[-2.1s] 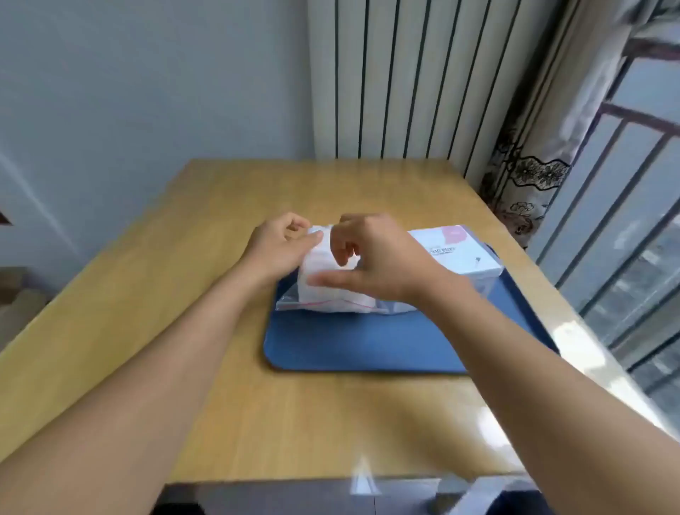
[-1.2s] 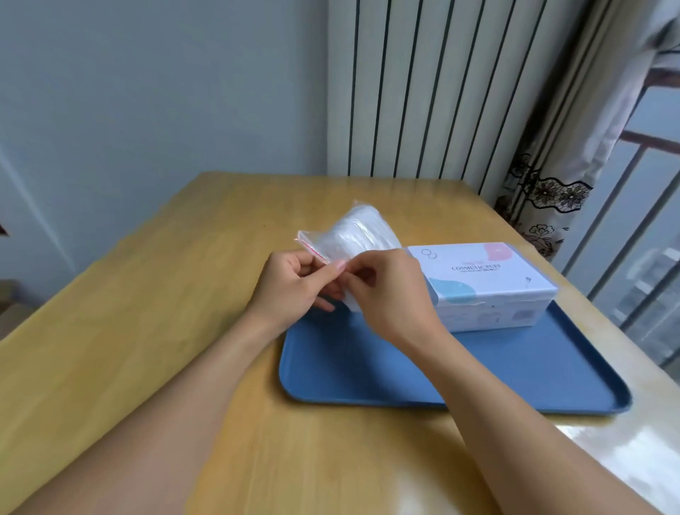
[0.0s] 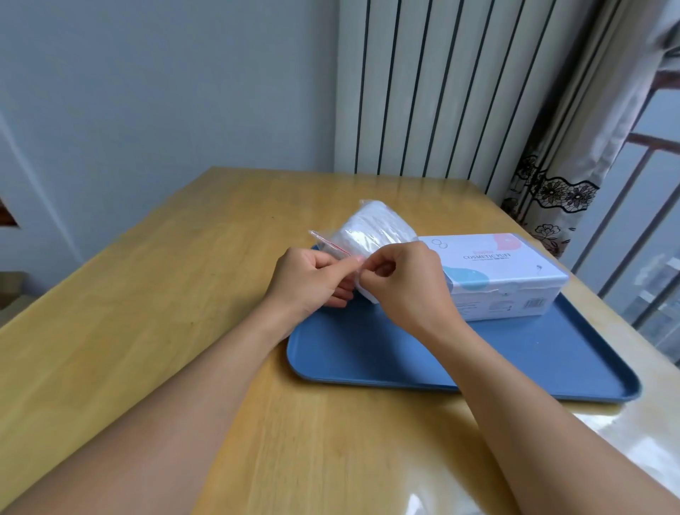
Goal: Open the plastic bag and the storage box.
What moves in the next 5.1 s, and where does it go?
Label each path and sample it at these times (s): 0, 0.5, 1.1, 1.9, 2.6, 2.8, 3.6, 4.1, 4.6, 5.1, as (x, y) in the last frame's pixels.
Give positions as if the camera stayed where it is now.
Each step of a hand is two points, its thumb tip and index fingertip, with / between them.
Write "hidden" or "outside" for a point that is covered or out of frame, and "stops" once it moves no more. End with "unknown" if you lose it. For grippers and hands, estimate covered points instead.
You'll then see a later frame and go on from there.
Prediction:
clear zip bag of cotton pads: (368, 238) (367, 238) (367, 236) (363, 246) (366, 262) (378, 274) (400, 267) (405, 255) stops
clear plastic storage box with hinged lid: (487, 276) (487, 276) (487, 276) (487, 276) (487, 276) (487, 276) (480, 284) (484, 291) (450, 230) (464, 267)
left hand: (360, 259)/(356, 277) (358, 260)/(356, 272) (362, 268)/(369, 276) (345, 272)/(354, 285) (373, 270)/(343, 220) (372, 274)/(372, 255) (388, 285)/(380, 237) (435, 321)/(446, 302) (443, 326)/(456, 257) (446, 313)/(458, 264)
right hand: (369, 273)/(366, 281) (370, 281)/(377, 268) (360, 276)/(380, 263) (388, 245)/(385, 250) (382, 239)/(381, 241) (383, 240)/(379, 242) (490, 314)/(481, 260) (498, 286)/(482, 266) (473, 200)/(474, 186) (461, 222)/(473, 165)

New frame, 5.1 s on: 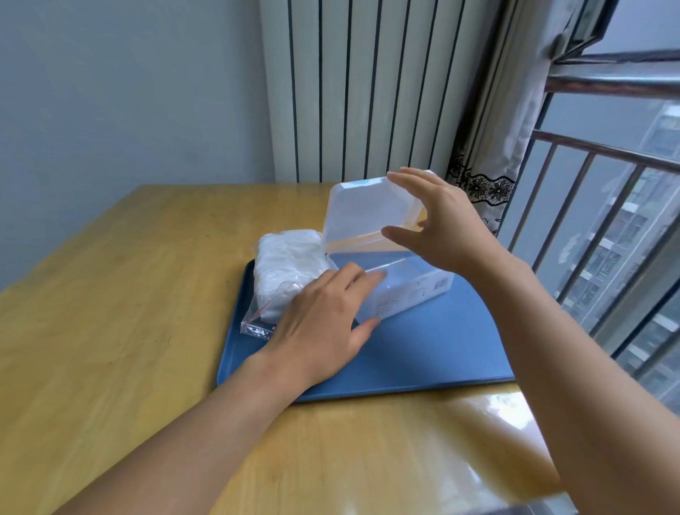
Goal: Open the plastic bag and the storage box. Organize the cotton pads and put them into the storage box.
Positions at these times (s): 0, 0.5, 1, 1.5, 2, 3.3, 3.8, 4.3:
clear zip bag of cotton pads: (288, 275) (288, 275) (288, 275) (277, 285) (279, 274) (285, 276) (289, 275) (282, 281)
clear plastic storage box with hinged lid: (391, 271) (444, 313) (414, 291) (422, 288) stops
wad of white cotton pads: hidden hidden hidden hidden (308, 287) (298, 299) (300, 297) (306, 265)
left hand: (377, 318)/(384, 269) (373, 318)/(380, 313) (330, 319)/(335, 232) (264, 284)/(282, 265) (294, 299)/(289, 255) (263, 276)/(289, 257) (273, 280)/(291, 258) (263, 271)/(278, 245)
right hand: (385, 228)/(391, 173) (396, 252)/(404, 251) (375, 250)/(377, 262) (331, 297)/(325, 289) (309, 308)/(303, 267) (295, 319)/(295, 284) (292, 321)/(302, 281) (307, 275)/(316, 263)

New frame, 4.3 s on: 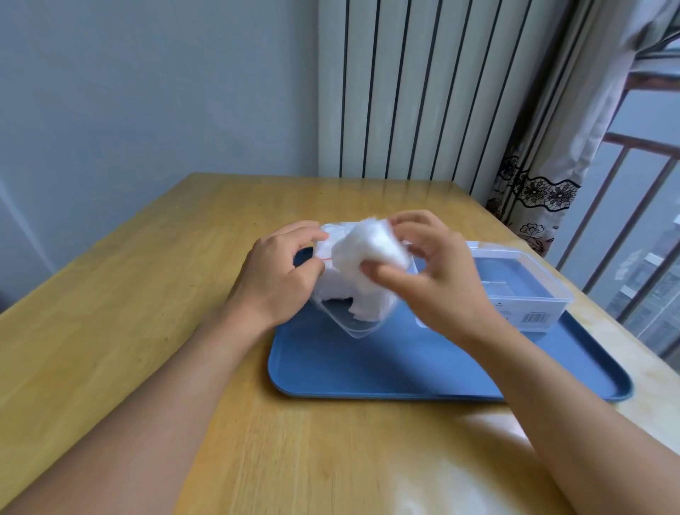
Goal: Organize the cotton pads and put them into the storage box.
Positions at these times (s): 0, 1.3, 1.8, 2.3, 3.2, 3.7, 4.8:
clear zip bag of cotton pads: (338, 272) (345, 267) (345, 267) (345, 267) (354, 268) (351, 266) (350, 257)
wad of white cotton pads: (372, 255) (513, 279) (512, 289) (530, 276) stops
stack of white cotton pads: hidden hidden hidden hidden (366, 288) (371, 284) (419, 235)
left hand: (319, 260)/(333, 235) (470, 318)/(437, 315) (474, 319)/(439, 320) (358, 233)/(370, 204) (330, 275)/(346, 254) (337, 278)/(340, 254) (424, 255)/(413, 204)
right hand: (367, 267)/(376, 255) (488, 282)/(530, 262) (488, 280)/(518, 244) (357, 307)/(353, 314) (383, 295)/(379, 269) (379, 304)/(373, 281) (426, 219)/(411, 211)

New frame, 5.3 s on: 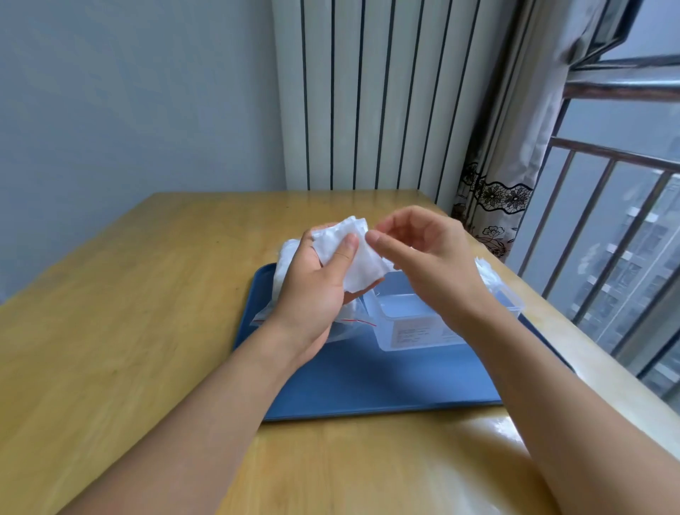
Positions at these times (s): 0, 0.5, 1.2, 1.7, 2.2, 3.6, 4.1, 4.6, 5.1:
left hand: (353, 234)/(354, 228) (370, 272)/(366, 230) (350, 241)/(381, 237) (340, 232)/(382, 239) (349, 232)/(383, 238) (353, 240)/(366, 224) (373, 245)/(374, 235) (340, 245)/(366, 238) (360, 254)/(376, 237)
right hand: (367, 238)/(377, 232) (362, 249)/(367, 240) (370, 239)/(372, 230) (380, 231)/(375, 233) (380, 235)/(378, 241) (372, 241)/(356, 240) (363, 250)/(357, 248) (370, 245)/(372, 248) (369, 252)/(363, 250)

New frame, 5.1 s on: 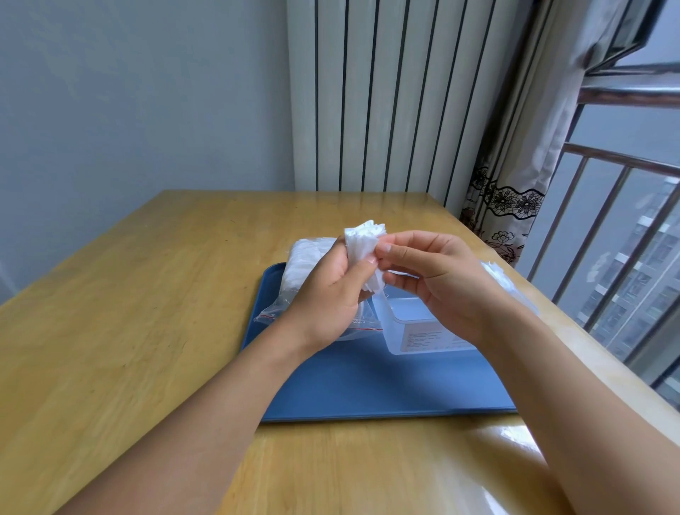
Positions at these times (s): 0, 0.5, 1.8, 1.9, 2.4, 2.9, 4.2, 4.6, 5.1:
left hand: (372, 255)/(388, 238) (356, 239)/(383, 234) (353, 232)/(384, 244) (345, 229)/(374, 239) (356, 236)/(380, 238) (343, 236)/(381, 235) (362, 251)/(388, 236) (347, 227)/(388, 234) (361, 250)/(382, 232)
right hand: (382, 253)/(376, 251) (364, 263)/(383, 244) (370, 258)/(379, 258) (377, 262)/(383, 263) (393, 240)/(396, 243) (381, 245)/(382, 253) (369, 242)/(374, 227) (377, 240)/(380, 231) (393, 225)/(395, 231)

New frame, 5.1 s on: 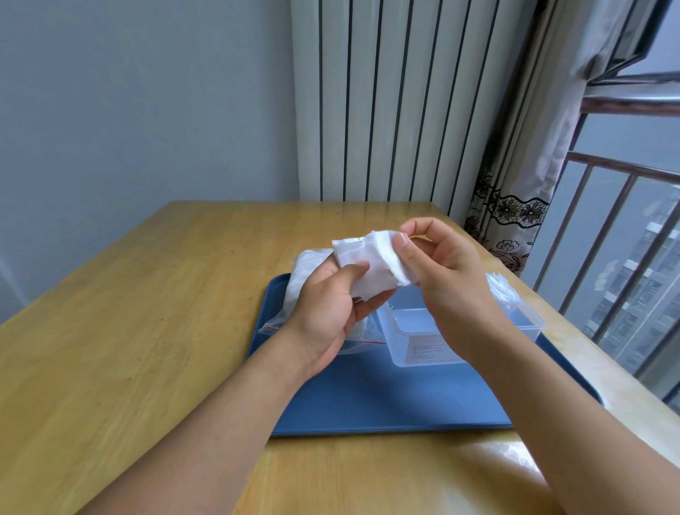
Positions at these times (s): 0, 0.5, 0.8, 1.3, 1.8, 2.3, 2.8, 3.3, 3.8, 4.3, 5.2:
stack of white cotton pads: (372, 263) (371, 272) (370, 274) (374, 277) (375, 278) (379, 269) (380, 267) (380, 286) (376, 279) (377, 282) (366, 271)
left hand: (365, 262)/(385, 244) (351, 250)/(388, 249) (383, 253)/(395, 250) (378, 266)/(399, 257) (355, 256)/(393, 260) (367, 272)/(400, 254) (364, 270)/(399, 252) (375, 252)/(402, 257) (352, 253)/(383, 256) (358, 251)/(386, 258) (346, 243)/(376, 254)
right hand: (396, 237)/(398, 243) (385, 248)/(389, 254) (383, 252)/(384, 256) (378, 267)/(373, 255) (376, 264)/(382, 263) (387, 253)/(391, 254) (392, 254)/(396, 254) (380, 272)/(380, 265) (382, 273)/(385, 267) (377, 273)/(378, 258) (439, 247)/(432, 224)

